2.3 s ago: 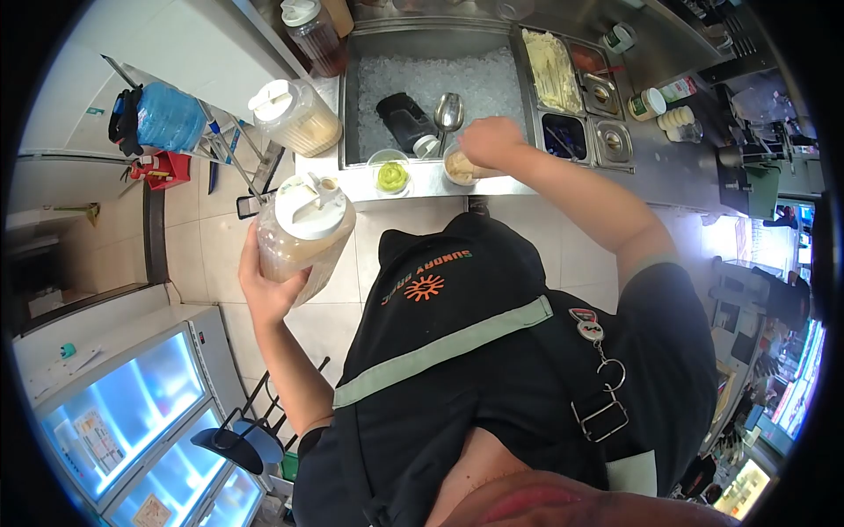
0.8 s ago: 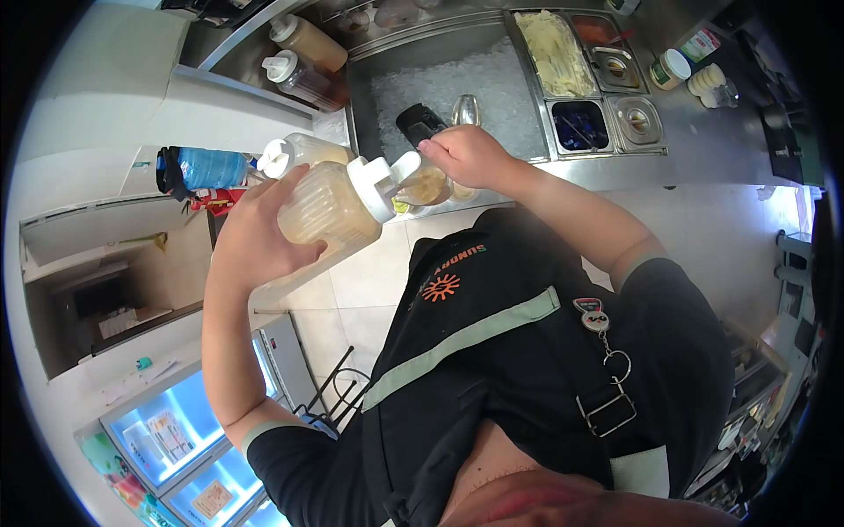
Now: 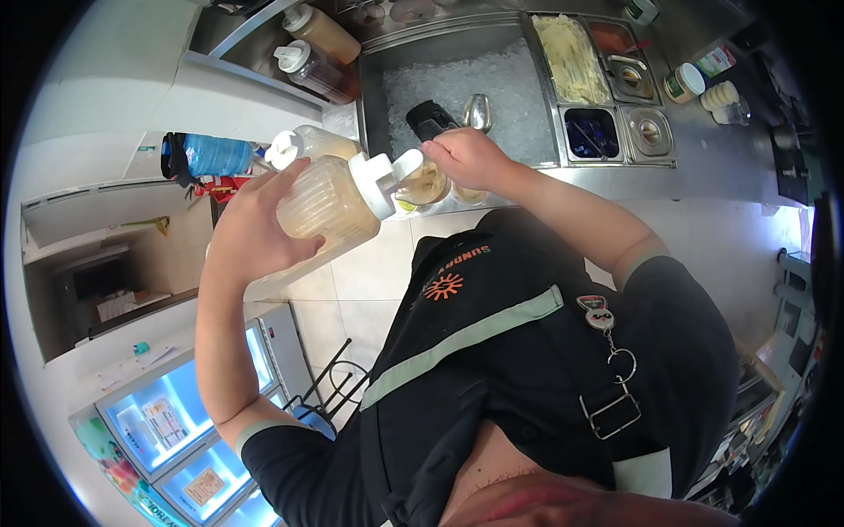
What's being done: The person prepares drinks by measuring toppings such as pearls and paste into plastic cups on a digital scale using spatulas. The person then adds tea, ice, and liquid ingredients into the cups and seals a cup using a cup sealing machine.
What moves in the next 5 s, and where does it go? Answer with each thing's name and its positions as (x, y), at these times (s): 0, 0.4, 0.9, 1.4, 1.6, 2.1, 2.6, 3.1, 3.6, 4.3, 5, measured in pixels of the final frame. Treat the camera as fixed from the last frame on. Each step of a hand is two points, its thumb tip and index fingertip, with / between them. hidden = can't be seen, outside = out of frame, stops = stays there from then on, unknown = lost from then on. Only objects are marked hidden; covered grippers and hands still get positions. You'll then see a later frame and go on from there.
clear milk tea pitcher with white lid: (336, 204) (326, 206) (313, 217) (313, 211) stops
small clear measuring cup: (423, 182) (415, 183) (387, 189) (390, 198) (391, 200) (380, 211) (413, 169) outside outside stops
plastic cup with green topping: (407, 207) (407, 207) (407, 207) (407, 207) (407, 207) (407, 207) (407, 207) (373, 197) (245, 212) (212, 238) (221, 244)
left hand: (311, 239)/(304, 162) (303, 241)/(296, 167) (304, 250)/(284, 197) (317, 234)/(296, 206) (301, 236)/(264, 209) (304, 227)/(291, 208) (417, 220)/(378, 202) (392, 196)/(350, 192) (208, 217)/(207, 209) (164, 224)/(174, 223) (183, 250)/(187, 248)
right hand: (426, 147)/(442, 159) (419, 149)/(437, 160) (394, 157)/(415, 170) (390, 174)/(414, 174) (389, 178)/(414, 175) (383, 192)/(386, 189) (424, 153)/(434, 146) outside outside (467, 126)/(466, 143) (480, 119)/(481, 127)

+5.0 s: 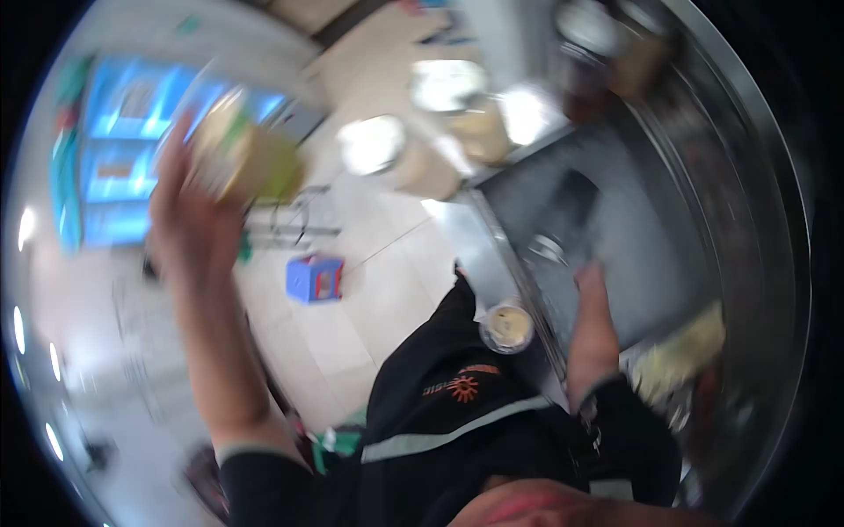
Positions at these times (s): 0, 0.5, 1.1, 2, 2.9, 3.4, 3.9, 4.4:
plastic cup with green topping: (240, 149) (455, 216) (610, 248) (625, 370) hidden hidden hidden hidden
metal ice scoop: (589, 244) (611, 251) (638, 305) (588, 266) stops
left hand: (170, 150)/(197, 116) (482, 260)/(466, 174) (598, 274)/(626, 233) (594, 442)/(665, 394) unknown
right hand: (596, 256)/(588, 261) (605, 279)/(597, 280) (659, 348)/(661, 348) (573, 442)/(670, 424) unknown

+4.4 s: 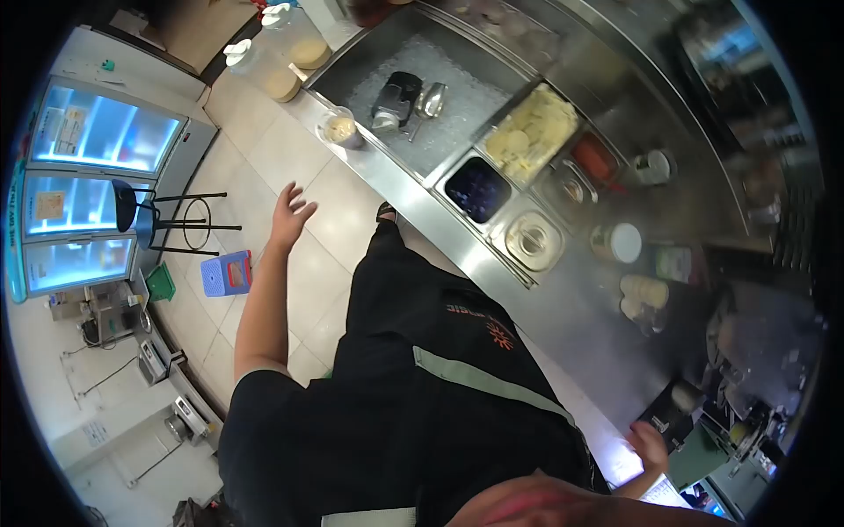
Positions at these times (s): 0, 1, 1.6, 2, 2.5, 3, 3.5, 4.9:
plastic cup with dark pearls and milk tea: (339, 129) (295, 66) outside outside outside (391, 40) (390, 36) (713, 488)
metal ice scoop: (431, 101) (436, 110) (444, 95) (425, 64) (439, 7) (424, 33) (456, 33) hidden
left hand: (318, 207)/(296, 184) (294, 70)/(305, 43) outside outside outside (378, 51)/(389, 17) (381, 47)/(388, 17) (708, 508)/(740, 492)
right hand: (646, 430)/(641, 428) (441, 121)/(436, 126) (443, 117)/(448, 119) (440, 92)/(439, 93) (467, 20)/(461, 19) (465, 32)/(465, 38) (489, 40)/(493, 47) (551, 384)/(534, 376)

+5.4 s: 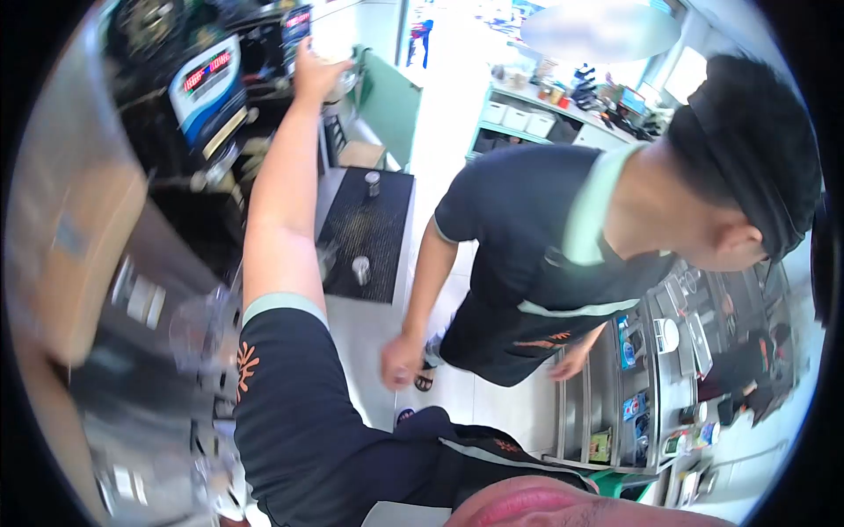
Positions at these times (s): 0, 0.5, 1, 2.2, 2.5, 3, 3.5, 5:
plastic cup with dark pearls and milk tea: (338, 79) (334, 59) (335, 77) hidden hidden hidden hidden hidden
plastic cup with red topping: (349, 420) (349, 420) (349, 420) (349, 420) (349, 420) (349, 420) (332, 431) outside
empty clear plastic cup with label: (318, 444) (318, 444) (318, 444) (318, 444) (318, 444) (318, 444) (318, 444) (364, 503)
left hand: (354, 63)/(313, 39) (347, 54)/(317, 38) (339, 76)/(311, 66) (619, 352)/(615, 348) (648, 433)/(641, 412) (484, 498)/(475, 464) (417, 475)/(413, 475) outside
right hand: (493, 408)/(497, 402) (494, 390)/(499, 389) (499, 367)/(502, 365) (513, 354)/(508, 350) (497, 355)/(492, 353) (451, 358)/(448, 354) (346, 426)/(309, 437) outside

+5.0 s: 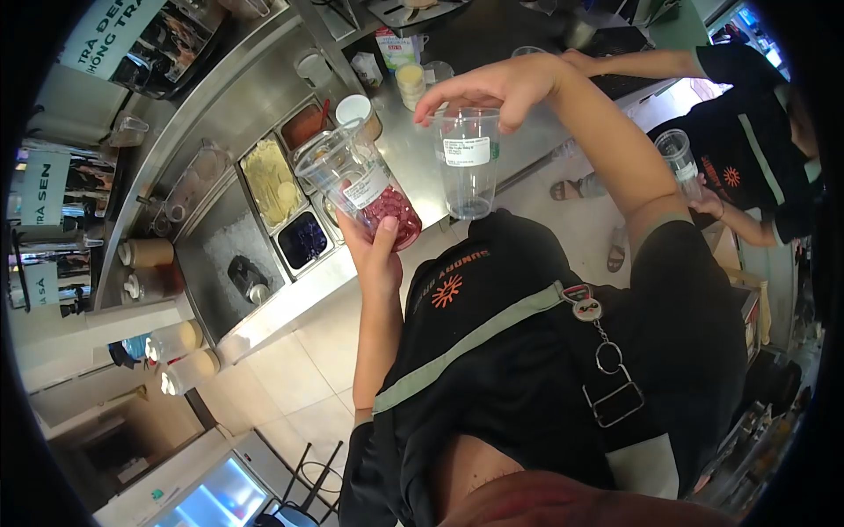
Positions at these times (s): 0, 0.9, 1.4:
plastic cup with red topping: (365, 191) (386, 156) (403, 124)
empty clear plastic cup with label: (467, 161) (498, 137) (435, 146)
left hand: (391, 217)/(349, 183) (405, 178)/(364, 177) (471, 181)/(419, 139)
right hand: (509, 137)/(421, 120) (548, 119)/(449, 97) outside

